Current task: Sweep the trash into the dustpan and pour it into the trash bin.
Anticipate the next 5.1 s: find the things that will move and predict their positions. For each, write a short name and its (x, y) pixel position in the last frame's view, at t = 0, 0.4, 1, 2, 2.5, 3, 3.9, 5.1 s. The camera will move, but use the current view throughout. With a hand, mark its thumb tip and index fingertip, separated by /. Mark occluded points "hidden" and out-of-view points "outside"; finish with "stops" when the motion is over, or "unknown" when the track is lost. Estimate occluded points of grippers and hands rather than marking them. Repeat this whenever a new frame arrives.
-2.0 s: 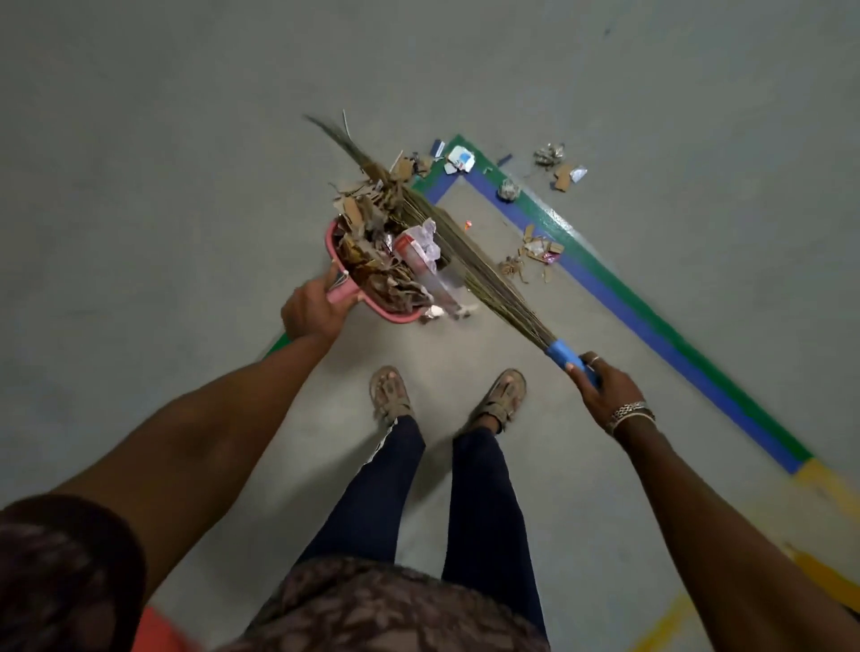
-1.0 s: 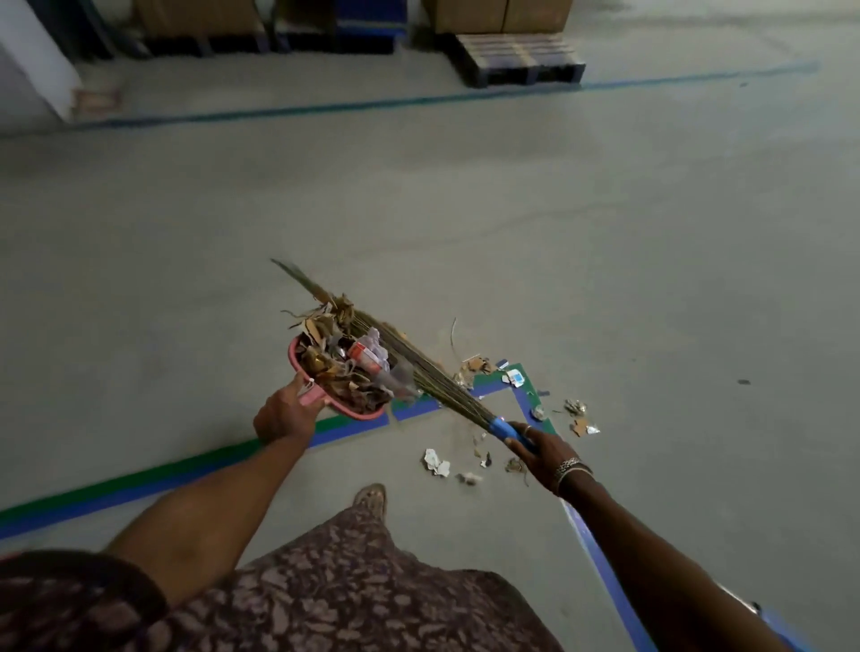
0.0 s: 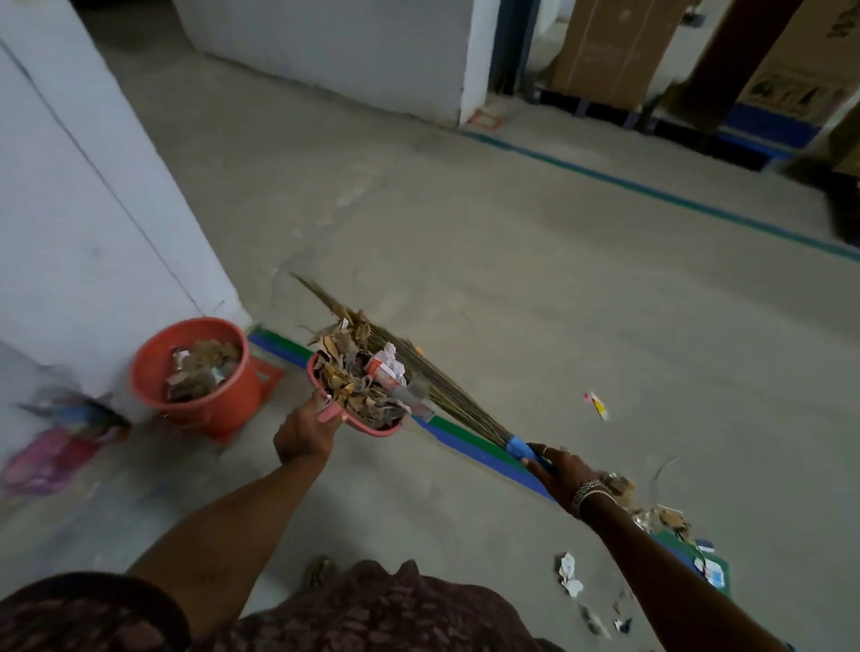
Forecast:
pink plastic dustpan: (356, 393) (219, 383) (123, 343) hidden hidden (95, 317) (258, 300) (532, 351)
grass broom with blue and metal handle: (454, 401) (311, 370) (215, 326) (200, 312) (172, 336) (159, 326) (321, 344) (621, 440)
bunch of trash with plastic wrapper: (363, 376) (220, 366) (123, 324) (162, 322) (176, 322) (176, 322) (176, 322) hidden
left hand: (346, 417)/(324, 394) (204, 406)/(184, 396) (103, 358)/(89, 365) unknown
right hand: (523, 461)/(526, 450) (375, 407)/(388, 404) (277, 350)/(283, 345) (225, 346)/(243, 337) (208, 371)/(230, 360) (195, 366)/(217, 355) (304, 404)/(321, 408) (556, 482)/(568, 494)

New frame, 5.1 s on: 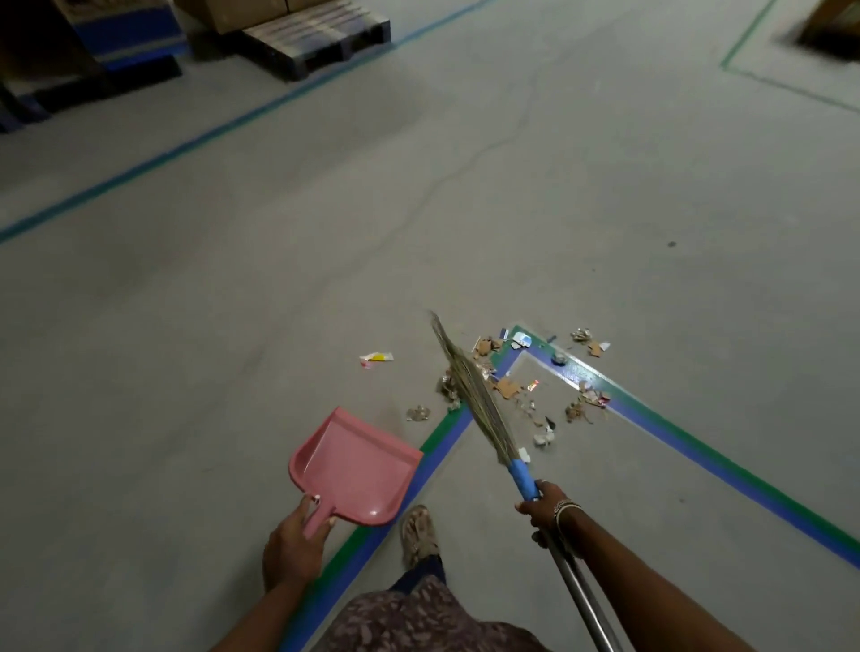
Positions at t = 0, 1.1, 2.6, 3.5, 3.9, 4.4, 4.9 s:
pink plastic dustpan: (353, 468) (378, 391) (411, 398) (451, 422) (474, 431) (497, 396) (533, 370)
grass broom with blue and metal handle: (486, 414) (463, 347) (460, 349) (531, 417) (570, 431) (596, 376) (664, 402)
pile of cardboard and paper scraps: (515, 380) (503, 370) (531, 358) (531, 358) (542, 365) (564, 351) (586, 332)
left hand: (332, 526)/(310, 500) (367, 422)/(351, 411) (392, 420)/(380, 410) (426, 436)/(416, 427) (446, 447)/(438, 430) (478, 409)/(465, 403) (516, 382)/(502, 370)
right hand: (521, 511)/(531, 500) (465, 388)/(468, 398) (480, 406)/(479, 408) (589, 485)/(586, 479) (606, 496)/(608, 503) (640, 457)/(637, 452) (670, 457)/(667, 457)

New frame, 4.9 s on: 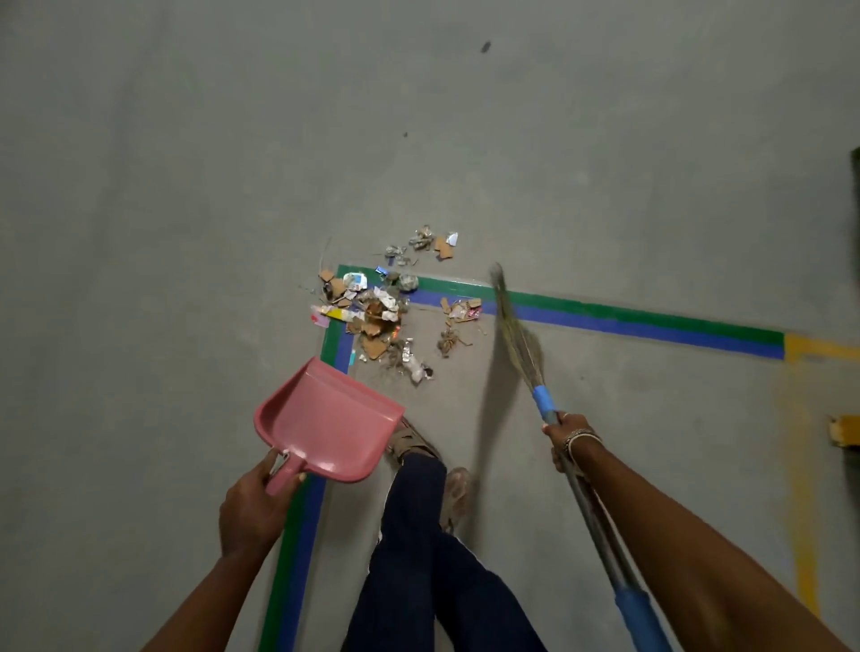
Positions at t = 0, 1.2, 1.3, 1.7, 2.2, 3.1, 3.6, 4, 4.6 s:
pink plastic dustpan: (328, 422) (390, 351) (406, 345) (441, 370) (457, 401) (508, 453) (508, 441) (459, 409) (431, 404)
grass broom with blue and metal handle: (523, 350) (461, 237) (459, 249) (471, 202) (400, 216) (505, 256) (467, 230) (380, 228) (386, 295)
pile of cardboard and paper scraps: (382, 312) (391, 270) (390, 266) (389, 263) (380, 294) (400, 317) (392, 313) (392, 313) (388, 337)
left hand: (301, 473)/(279, 455) (386, 388)/(366, 391) (406, 381)/(385, 383) (456, 410)/(428, 412) (483, 445)/(449, 450) (535, 498)/(498, 501) (540, 481)/(504, 487) (483, 438)/(460, 443) (451, 432)/(434, 440)
right hand: (549, 432)/(546, 426) (539, 277)/(532, 269) (554, 279)/(542, 268) (578, 239)/(562, 221) (479, 222)/(467, 222) (608, 271)/(604, 273) (572, 257)/(591, 265) (476, 231)/(483, 225) (483, 274)/(467, 267)

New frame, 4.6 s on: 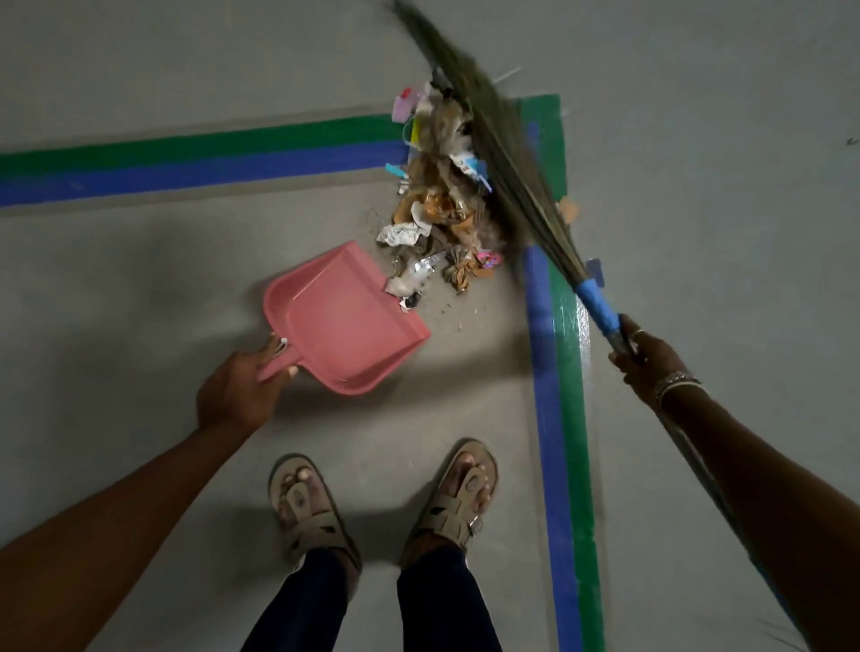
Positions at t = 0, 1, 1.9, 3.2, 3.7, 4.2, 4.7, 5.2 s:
pink plastic dustpan: (343, 319) (337, 266) (342, 270) hidden hidden hidden hidden hidden
grass broom with blue and metal handle: (524, 185) (574, 265) (410, 315) hidden hidden hidden hidden hidden
pile of cardboard and paper scraps: (441, 202) (383, 254) (350, 266) outside outside outside outside outside
left hand: (296, 369)/(279, 340) (262, 288)/(272, 254) (279, 293)/(283, 262) unknown
right hand: (612, 357)/(617, 324) (635, 486)/(649, 443) (501, 505)/(503, 453) unknown

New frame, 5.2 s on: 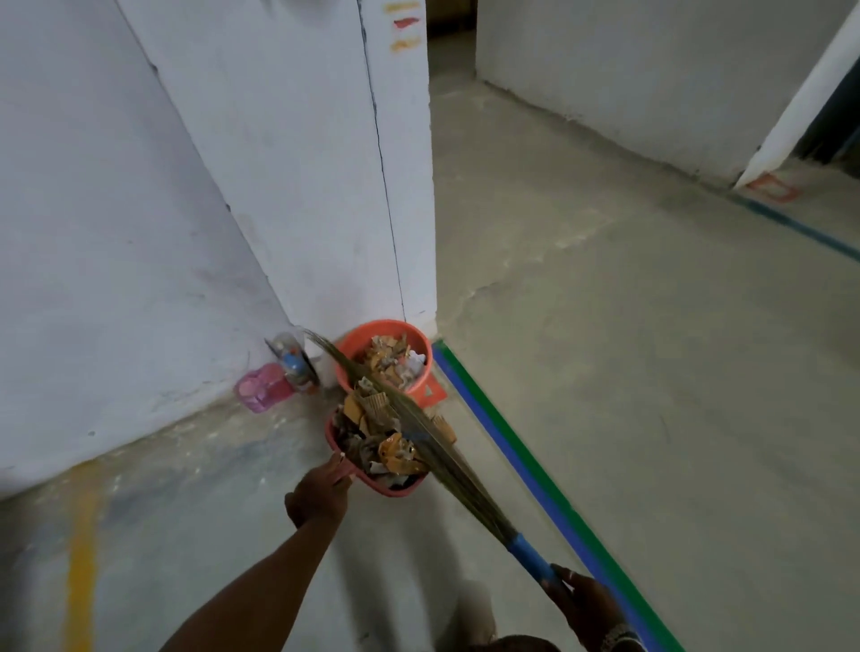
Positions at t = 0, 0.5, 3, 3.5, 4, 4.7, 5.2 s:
pink plastic dustpan: (380, 446) (353, 358) hidden (451, 432) (605, 640) outside outside
grass broom with blue and metal handle: (454, 473) (405, 374) (417, 374) (495, 524) outside outside outside
pile of cardboard and paper scraps: (383, 437) (373, 385) (386, 355) (386, 355) hidden hidden hidden
left hand: (354, 477)/(338, 459) (325, 375)/(313, 376) unknown
right hand: (554, 577)/(549, 568) (461, 431)/(477, 446) (398, 474)/(414, 475) outside outside outside outside

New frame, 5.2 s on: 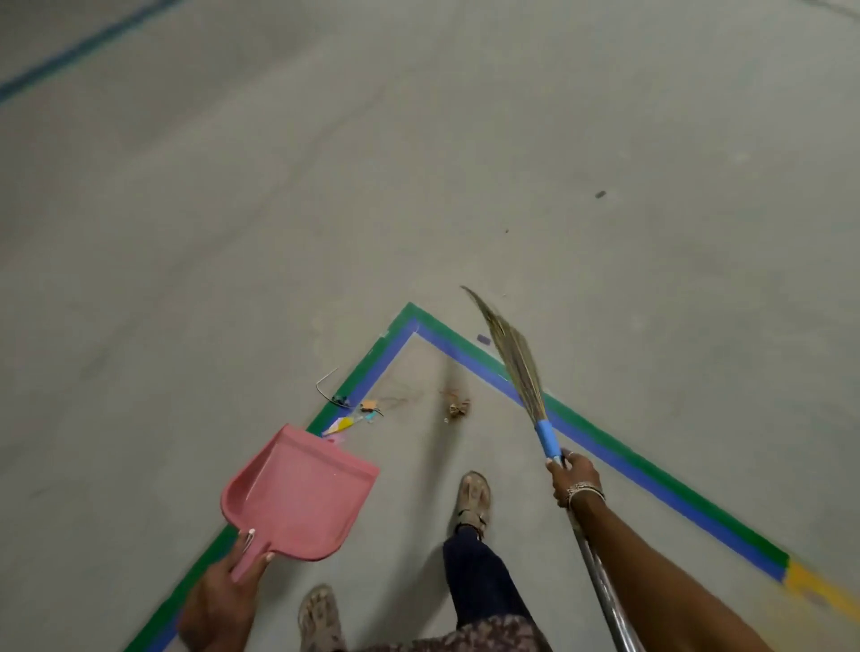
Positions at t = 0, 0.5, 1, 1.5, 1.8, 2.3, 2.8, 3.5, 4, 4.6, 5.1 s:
pink plastic dustpan: (298, 495) (374, 420) (359, 448) (317, 482) (294, 498) (321, 475) (336, 469) (311, 467) (314, 439) (326, 447) (345, 460)
grass broom with blue and metal handle: (521, 367) (535, 308) (461, 396) (488, 437) (430, 421) (479, 329) (426, 385) (389, 343) (367, 428) (411, 402) (428, 405)
small bunch of scraps with yellow wrapper: (352, 414) (352, 414) (352, 414) (352, 414) (352, 414) (352, 414) (352, 414) (352, 414) (322, 441) (327, 460) (345, 471)
left hand: (276, 565)/(258, 543) (355, 451)/(335, 448) (340, 477)/(318, 478) (288, 517)/(267, 525) (267, 540)/(248, 540) (306, 515)/(288, 513) (320, 508)/(305, 501) (297, 498)/(285, 492) (306, 466)/(292, 463) (298, 486)/(295, 478) (316, 499)/(316, 488)
right hand: (550, 466)/(556, 458) (556, 359)/(561, 363) (527, 454)/(528, 441) (514, 518)/(523, 511) (469, 506)/(477, 490) (507, 381)/(511, 383) (492, 435)/(490, 419) (453, 391)/(451, 375) (454, 462)/(439, 442) (485, 473)/(477, 447) (505, 487)/(492, 459)

